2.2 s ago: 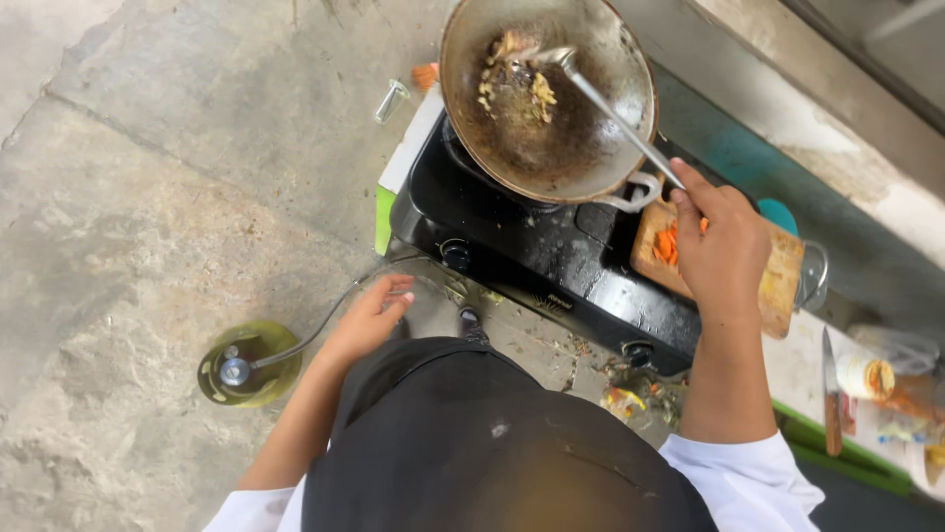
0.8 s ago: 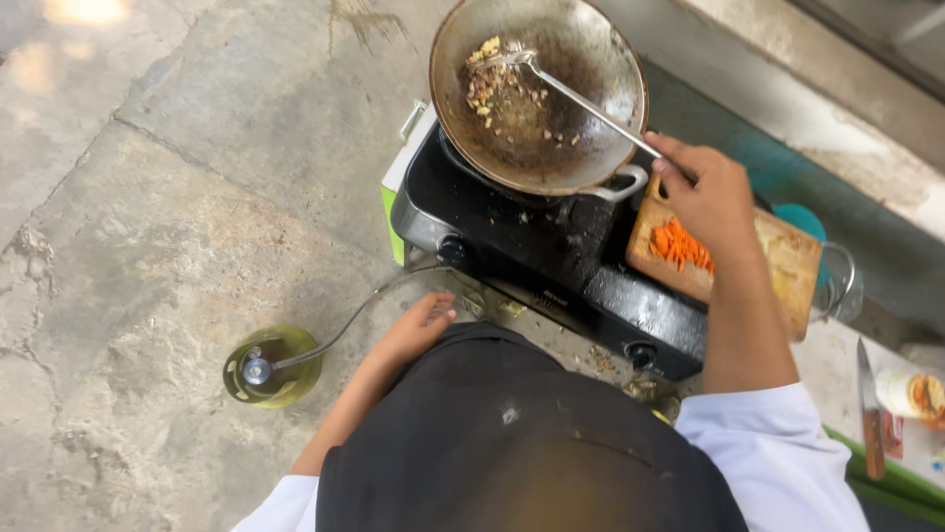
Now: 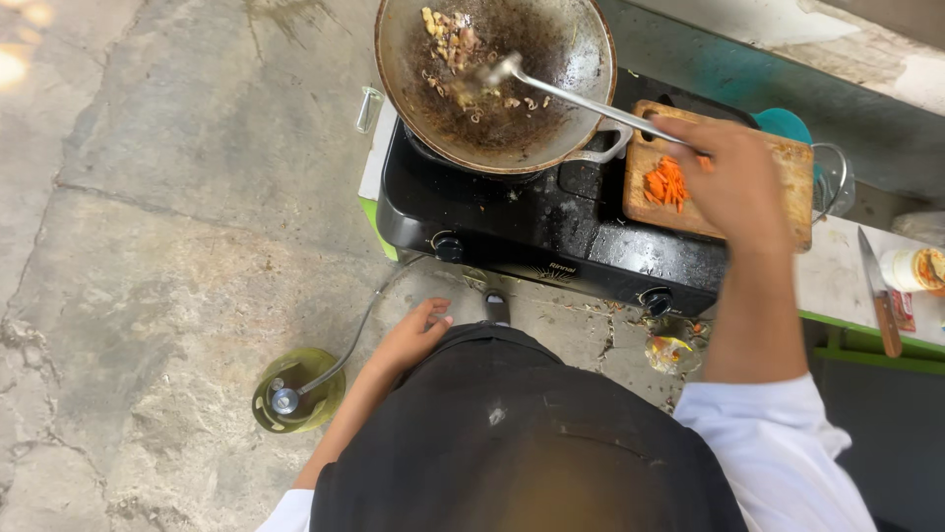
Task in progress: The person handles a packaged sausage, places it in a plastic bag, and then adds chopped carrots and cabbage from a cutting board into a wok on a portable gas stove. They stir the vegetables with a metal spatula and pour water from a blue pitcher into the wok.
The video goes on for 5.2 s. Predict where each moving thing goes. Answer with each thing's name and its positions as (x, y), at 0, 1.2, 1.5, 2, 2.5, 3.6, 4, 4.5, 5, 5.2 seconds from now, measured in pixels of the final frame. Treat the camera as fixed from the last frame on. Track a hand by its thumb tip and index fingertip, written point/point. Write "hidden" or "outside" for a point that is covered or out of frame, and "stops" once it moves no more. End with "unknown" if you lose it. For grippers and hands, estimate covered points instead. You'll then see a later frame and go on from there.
long metal spatula: (588, 103) (631, 111) stops
wooden cutting board: (718, 177) (718, 177) (715, 181) (861, 249) (672, 62) outside (488, 15) (914, 252) (751, 210) (695, 172)
chopped carrots and cabbage: (669, 182) (669, 182) (688, 174) (821, 246) (610, 74) (480, 83) stops
left hand: (447, 321)/(445, 303) (599, 265)/(601, 244) (625, 206)/(614, 188) (751, 261)/(755, 264) (535, 121)/(544, 98) outside (371, 24)/outside (793, 268)/(789, 244) (705, 275)/(703, 270) (672, 247)/(667, 240)
right hand: (671, 146)/(662, 118) (820, 208)/(830, 196) (794, 225)/(781, 213) outside (851, 57)/(828, 21) (541, 98)/(499, 64) (883, 51)/outside outside (892, 192)/(918, 169) (809, 140)/(815, 106)

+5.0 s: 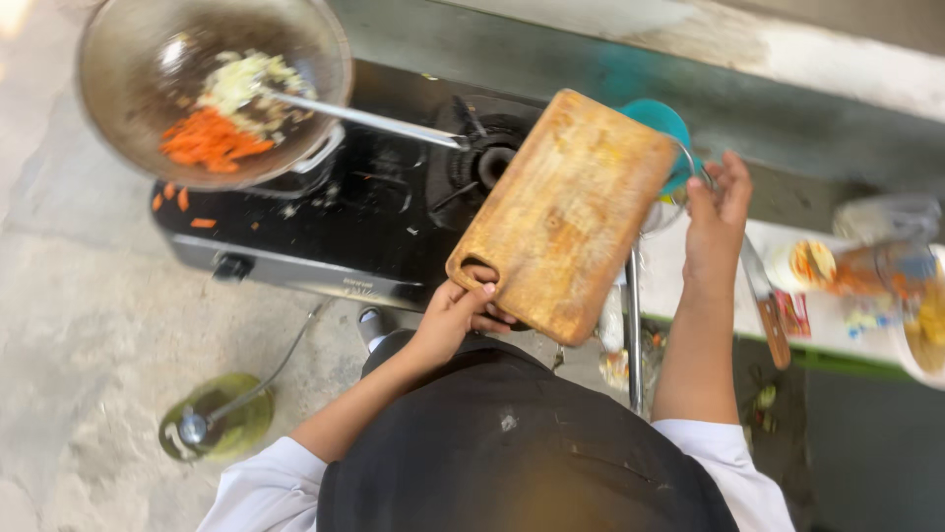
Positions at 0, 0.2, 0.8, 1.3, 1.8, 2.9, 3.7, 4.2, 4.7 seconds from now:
long metal spatula: (354, 117) (354, 117) (384, 119) (223, 94) (265, 98) (195, 54) (240, 60) (327, 168) (198, 75)
wooden cutting board: (564, 214) (496, 177) (492, 160) stops
left hand: (489, 288)/(497, 282) (465, 259)/(470, 251) (282, 295)/(288, 287) (213, 243)/(211, 227) (82, 236)/(66, 225) (134, 281)/(127, 268) (217, 368)/(236, 344) (245, 375)/(248, 364) (286, 359)/(296, 369)
right hand: (697, 185)/(724, 158) (535, 135)/(535, 97) (441, 128)/(434, 99) (300, 132)/(283, 104) (330, 132)/(317, 103) (251, 117)/(236, 84) (302, 110)/(293, 77) (378, 207)/(366, 171) (237, 128)/(232, 95)

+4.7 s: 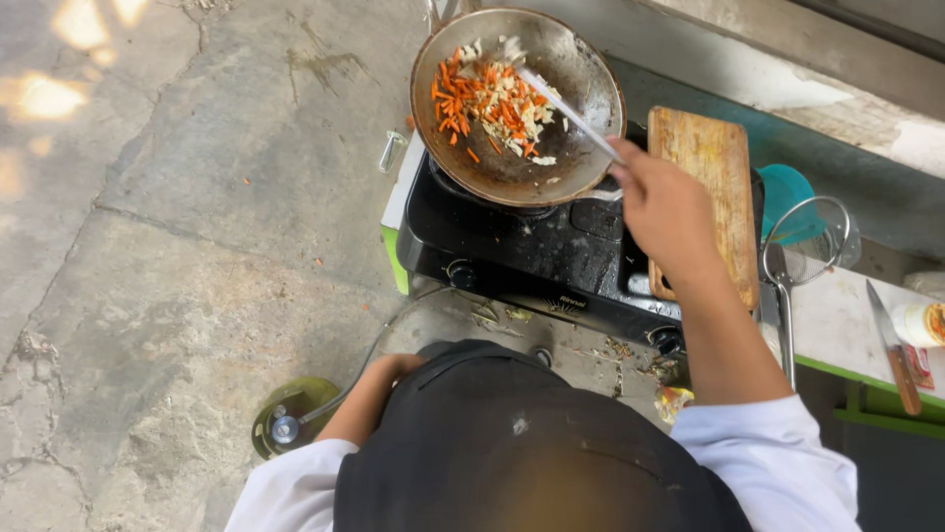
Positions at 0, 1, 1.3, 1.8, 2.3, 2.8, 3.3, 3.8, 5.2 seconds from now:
long metal spatula: (573, 118) (626, 137) (711, 154) (571, 107) (652, 171) (600, 130) (572, 138) (674, 146) (642, 166)
left hand: (449, 369)/(447, 379) (499, 362)/(505, 344) (496, 365)/(506, 343) (500, 364)/(507, 347) (495, 358)/(505, 348) (544, 358)/(553, 346) (545, 361)/(550, 349) (509, 359)/(517, 346) (506, 357)/(513, 346)
right hand: (617, 168)/(612, 139) (714, 166)/(710, 145) (800, 183)/(772, 148) (628, 158)/(621, 128) (726, 215)/(717, 187) (667, 174)/(657, 149) (646, 188)/(632, 167) (757, 189)/(744, 164) (714, 211)/(699, 182)

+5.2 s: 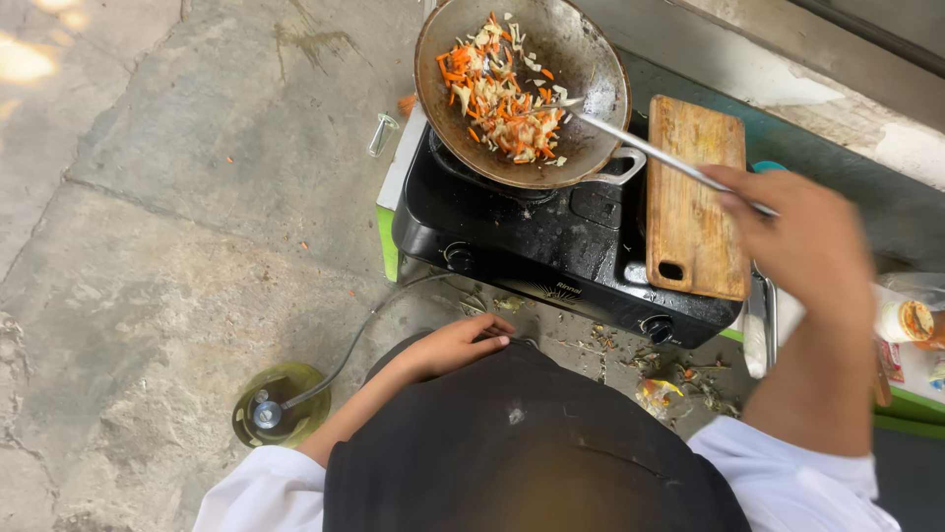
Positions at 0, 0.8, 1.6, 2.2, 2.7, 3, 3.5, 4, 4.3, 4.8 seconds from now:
long metal spatula: (650, 151) (597, 132) (635, 147) stops
blue plastic pitcher: (768, 168) (768, 168) (768, 168) (768, 168) (789, 187) (901, 136) outside outside outside outside
left hand: (504, 341)/(509, 331) (500, 338)/(506, 328) (556, 338)/(574, 347) (758, 358)/(758, 364) (767, 341)/(759, 346) (761, 373)/(760, 371) (746, 369)/(755, 367) (717, 371)/(736, 361) (695, 367)/(714, 355) (691, 367)/(710, 353)
right hand: (720, 199)/(706, 169) (658, 179)/(643, 146) (688, 191)/(674, 163) (890, 228)/(881, 221) (787, 196)/(788, 204) (910, 164)/(912, 173) outside (924, 7)/outside outside outside

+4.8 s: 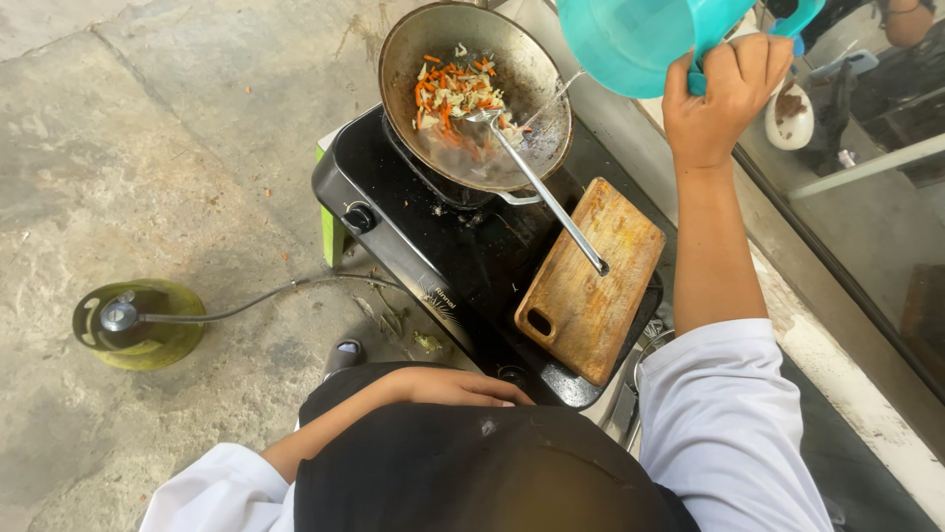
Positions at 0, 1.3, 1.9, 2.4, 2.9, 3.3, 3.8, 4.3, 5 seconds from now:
long metal spatula: (537, 186) (537, 186) (537, 186) (537, 186) (537, 186) (535, 176) (579, 198) (525, 103) (535, 154)
blue plastic pitcher: (657, 35) (858, 330) (822, 529) (806, 488) (320, 410) (47, 459) (192, 401) (234, 311) (206, 304)
left hand: (504, 409)/(532, 409) (561, 472)/(591, 474) (606, 525)/(619, 523) outside/(689, 515) outside/(388, 510) (134, 432)/(185, 441) (219, 370)/(243, 409) (265, 306)/(246, 330) (241, 302)/(220, 339)
right hand: (690, 58)/(703, 77) (926, 397)/(904, 402) outside outside outside/(345, 517) (581, 225)/(615, 209) (628, 242)/(635, 221) (558, 162)/(565, 149) (571, 216)/(584, 200)

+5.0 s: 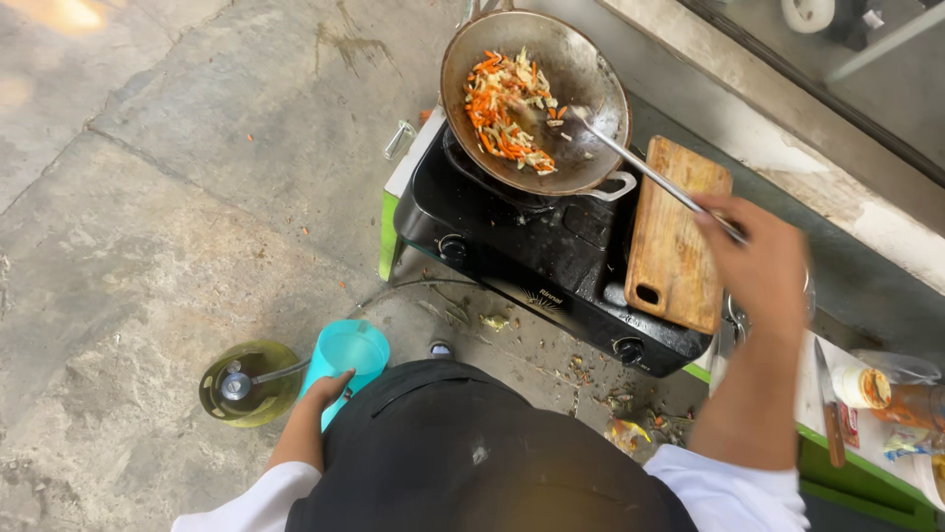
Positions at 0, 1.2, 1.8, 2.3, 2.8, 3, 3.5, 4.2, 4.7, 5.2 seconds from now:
long metal spatula: (642, 167) (610, 202) (594, 158) (550, 134) (579, 150) (676, 202) (669, 194) (588, 153) (572, 134) (643, 173)
left hand: (370, 356)/(361, 390) (367, 367)/(342, 383) (385, 373)/(354, 377) (387, 370)/(360, 384) (378, 373)/(350, 388) (374, 371)/(353, 389) (381, 373)/(348, 369) (374, 376)/(341, 390) (378, 378)/(345, 392) (372, 383)/(340, 398)
right hand: (697, 217)/(702, 197) (661, 253)/(665, 233) (635, 214)/(639, 197) (588, 191)/(591, 177) (633, 203)/(630, 183) (740, 257)/(733, 236) (715, 248)/(717, 225) (636, 206)/(632, 181) (630, 194)/(625, 178) (695, 225)/(697, 200)

